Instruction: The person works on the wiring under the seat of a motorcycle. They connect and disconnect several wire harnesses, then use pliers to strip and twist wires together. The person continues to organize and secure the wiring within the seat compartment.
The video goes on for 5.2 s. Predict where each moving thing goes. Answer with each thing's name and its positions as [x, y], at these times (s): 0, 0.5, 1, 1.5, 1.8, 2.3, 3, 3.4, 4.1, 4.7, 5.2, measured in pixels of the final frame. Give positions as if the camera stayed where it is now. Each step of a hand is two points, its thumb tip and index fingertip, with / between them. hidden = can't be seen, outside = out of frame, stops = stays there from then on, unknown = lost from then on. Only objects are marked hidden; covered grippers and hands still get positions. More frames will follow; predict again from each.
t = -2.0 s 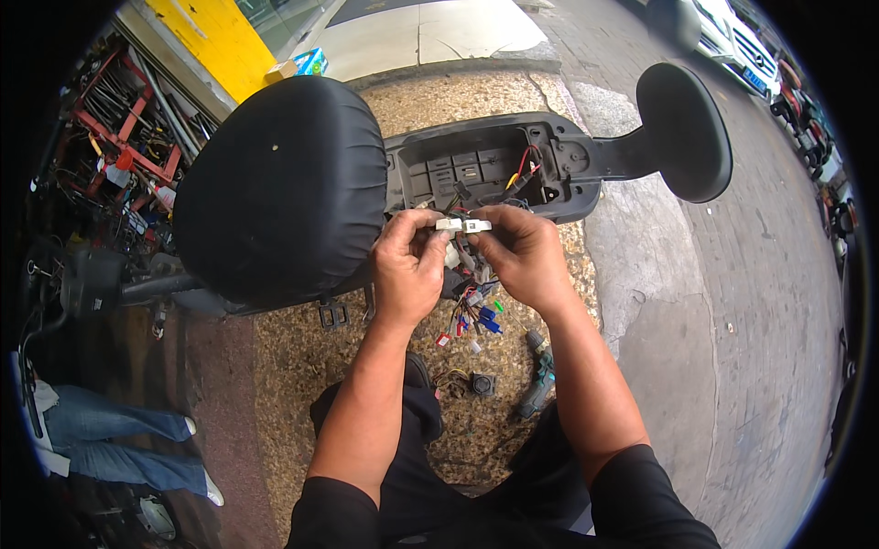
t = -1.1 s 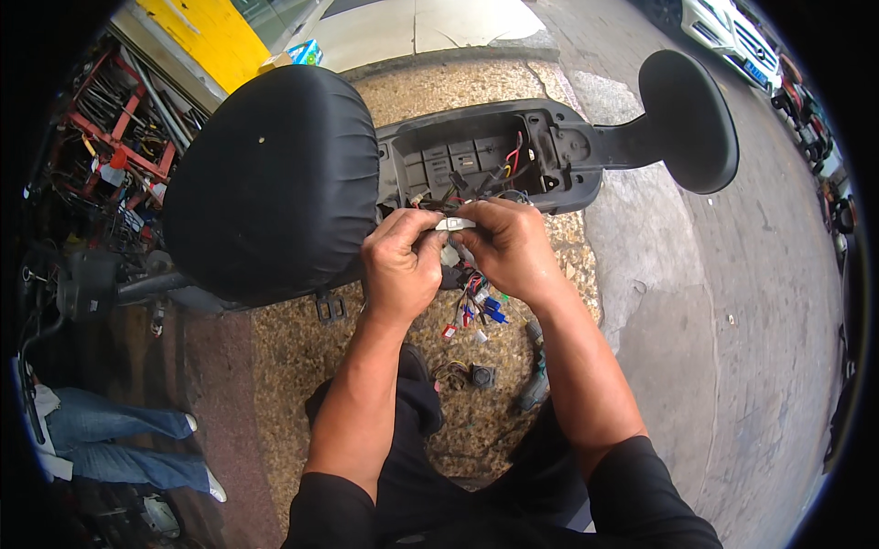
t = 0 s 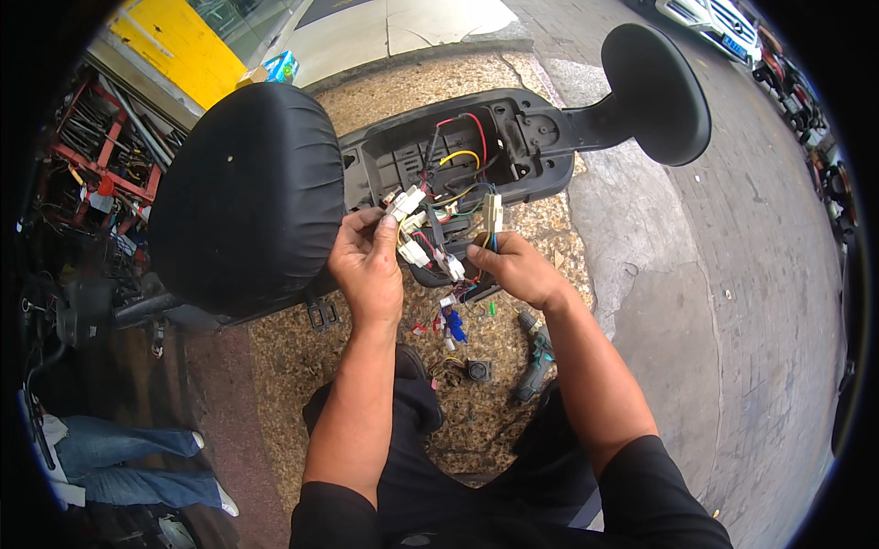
ribbed metal controller box with colored wires: [478, 290] [487, 315] [467, 326] [464, 326] [462, 325] [458, 325] [500, 308] [536, 302] [522, 314] [535, 313] [539, 296]
white plastic wire connector pair: [407, 203] [392, 124] stops
translucent plug with short wire stubs: hidden hidden hidden hidden hidden [460, 261] [530, 233] [569, 203] [540, 161] hidden hidden
left hand: [388, 218]/[379, 211] [436, 254]/[445, 234] [415, 253]/[425, 249] [411, 253]/[424, 242] [417, 254]/[429, 243] [388, 241]/[407, 231] [436, 256]/[452, 239] [523, 327]/[533, 272] [492, 326]/[517, 244] [522, 316]/[528, 240] [534, 289]/[532, 231]
right hand: [466, 250]/[463, 264] [477, 238]/[474, 259] [473, 250]/[477, 258] [432, 299]/[442, 281] [437, 286]/[442, 273] [468, 253]/[469, 254] [542, 203]/[520, 207] [617, 196]/[590, 172] [559, 176]/[552, 154] [508, 211]/[493, 193] [519, 254]/[529, 164]

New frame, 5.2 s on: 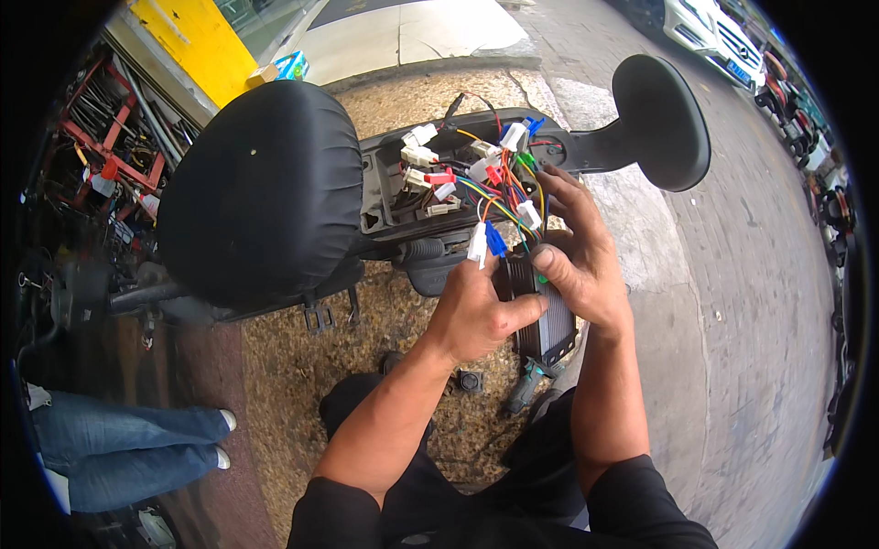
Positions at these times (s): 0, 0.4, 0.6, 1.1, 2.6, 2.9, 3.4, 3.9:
ribbed metal controller box with colored wires: [541, 307] [560, 273] [586, 270] [582, 249] [483, 242] [475, 242] [466, 258] [467, 260]
left hand: [537, 301]/[536, 246] [537, 243]/[544, 235] [473, 204]/[481, 201] [420, 206]/[416, 190] [414, 192]/[413, 185] [418, 194]/[419, 189] [414, 180]/[404, 179] [414, 210]/[405, 209]
right hand: [527, 266]/[539, 182] [550, 302]/[565, 181] [611, 282]/[571, 181] [632, 247]/[549, 165] [502, 211]/[447, 188] [486, 210]/[452, 176] [471, 231]/[440, 180] [469, 233]/[443, 181]

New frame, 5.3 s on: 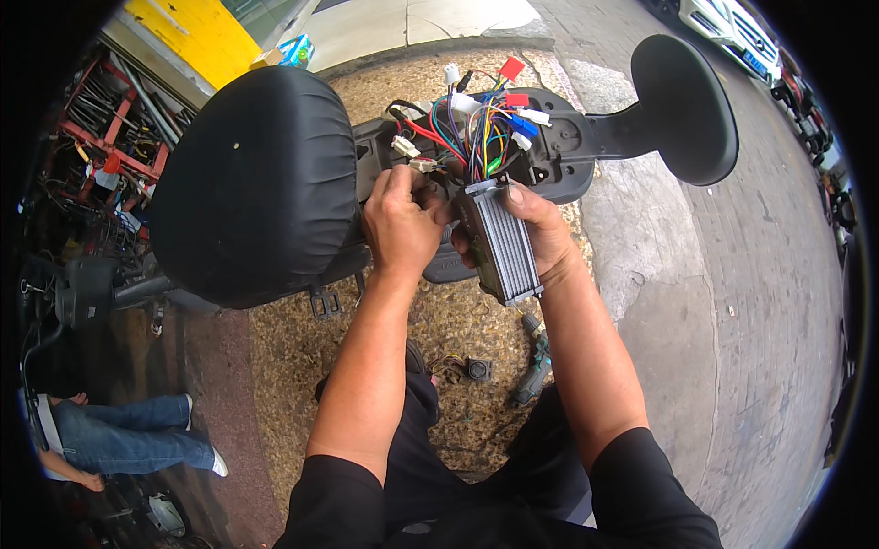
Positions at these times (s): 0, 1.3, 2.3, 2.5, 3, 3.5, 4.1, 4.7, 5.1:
ribbed metal controller box with colored wires: [500, 242] [555, 205] [508, 146] stops
thin wire bundle with dark connector: [426, 196] [398, 208] [411, 214] [410, 213] [431, 215] [423, 231] [408, 233] stops
left hand: [426, 191]/[421, 181] [413, 214]/[409, 200] [426, 216]/[423, 207] [427, 214]/[423, 204] [429, 221]/[426, 204] [412, 232]/[408, 221] [403, 226]/[408, 233] [398, 235]/[400, 238] [392, 234]/[400, 237]
right hand: [510, 191]/[456, 181] [536, 148]/[509, 132] [505, 82]/[486, 75] [514, 83]/[504, 89] [485, 218]/[483, 208] [427, 235]/[426, 246] [410, 246]/[413, 258] [414, 225]/[413, 234] [412, 225]/[411, 233]

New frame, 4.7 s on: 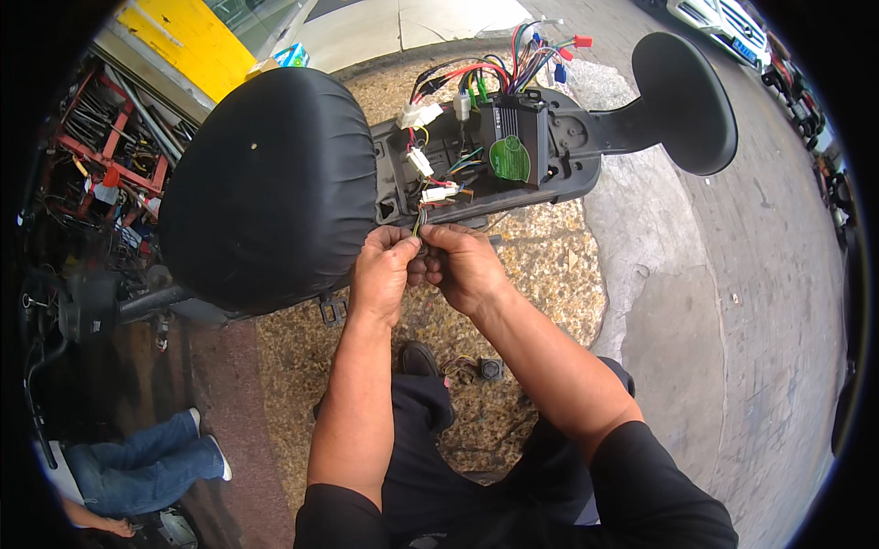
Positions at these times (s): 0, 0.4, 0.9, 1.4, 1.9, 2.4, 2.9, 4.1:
left hand: [412, 237]/[414, 239] [406, 236]/[414, 238] [406, 230]/[412, 237] [400, 236]/[404, 241] stops

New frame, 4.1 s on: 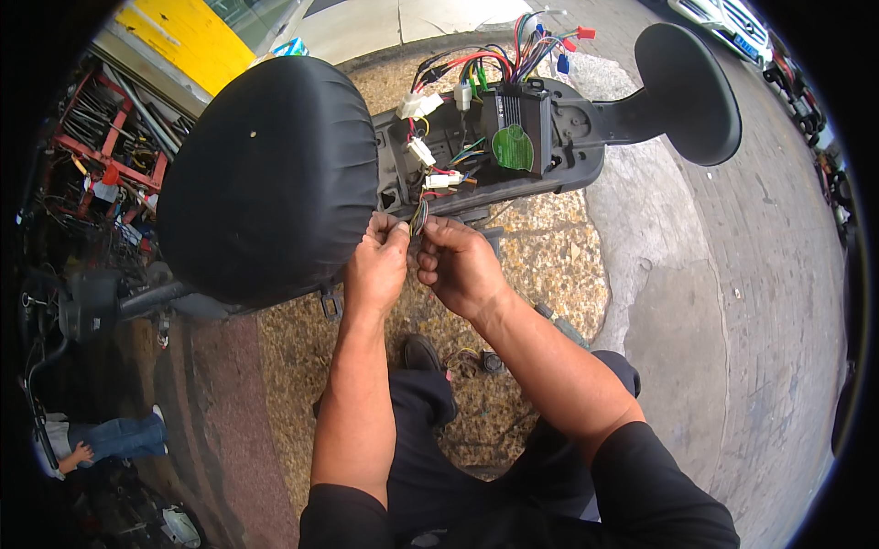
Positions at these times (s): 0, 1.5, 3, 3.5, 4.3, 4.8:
thin wire bundle with dark connector: [416, 224] [417, 211] [388, 201] hidden hidden [455, 251]
left hand: [403, 221]/[402, 226] [420, 223]/[420, 226] [396, 216]/[382, 213] [441, 216]/[431, 210] [478, 194]/[484, 203] [447, 264]/[439, 254]
right hand: [430, 222]/[428, 228] [471, 209]/[464, 214] [599, 454]/[596, 455] [661, 288]/[652, 279] [538, 290]/[536, 278] [523, 307]/[525, 294]

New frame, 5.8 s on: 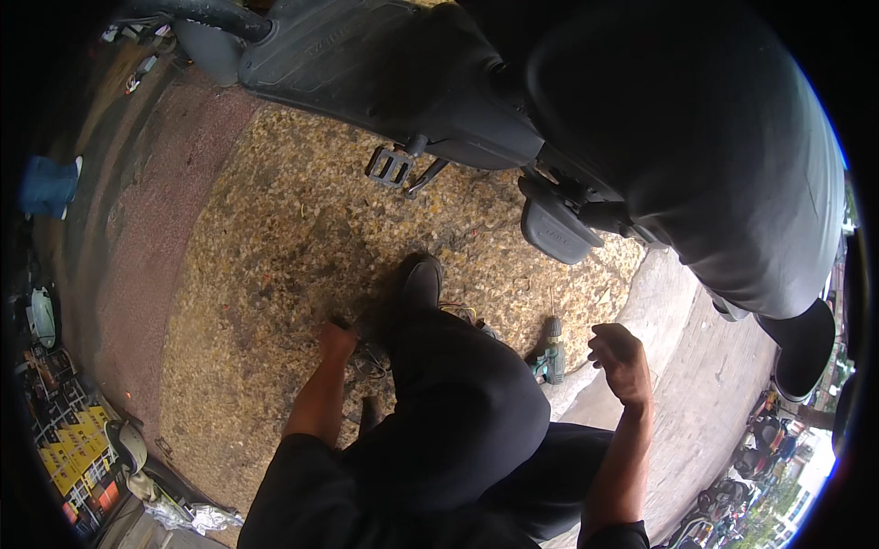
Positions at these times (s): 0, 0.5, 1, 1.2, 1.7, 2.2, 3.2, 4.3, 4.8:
thin wire bundle with dark connector: hidden hidden hidden hidden hidden [703, 247] [653, 209] stops
dark metal scissors: hidden hidden hidden [389, 242] [694, 320] [713, 339] [662, 328] [651, 309] [647, 303]
left hand: [353, 327]/[336, 324] [354, 327]/[342, 321] [338, 287]/[328, 274] [386, 255]/[386, 238] [701, 325]/[719, 314] [710, 248]/[693, 245] [643, 211]/[641, 202] [640, 206]/[638, 197] [640, 207]/[640, 192]
right hand: [595, 342]/[593, 332] [586, 346]/[587, 333] [559, 329]/[554, 312] [540, 322]/[537, 299] [656, 342]/[675, 338] [693, 354]/[721, 339] [665, 342]/[639, 347] [654, 323]/[625, 305] [638, 325]/[624, 295]

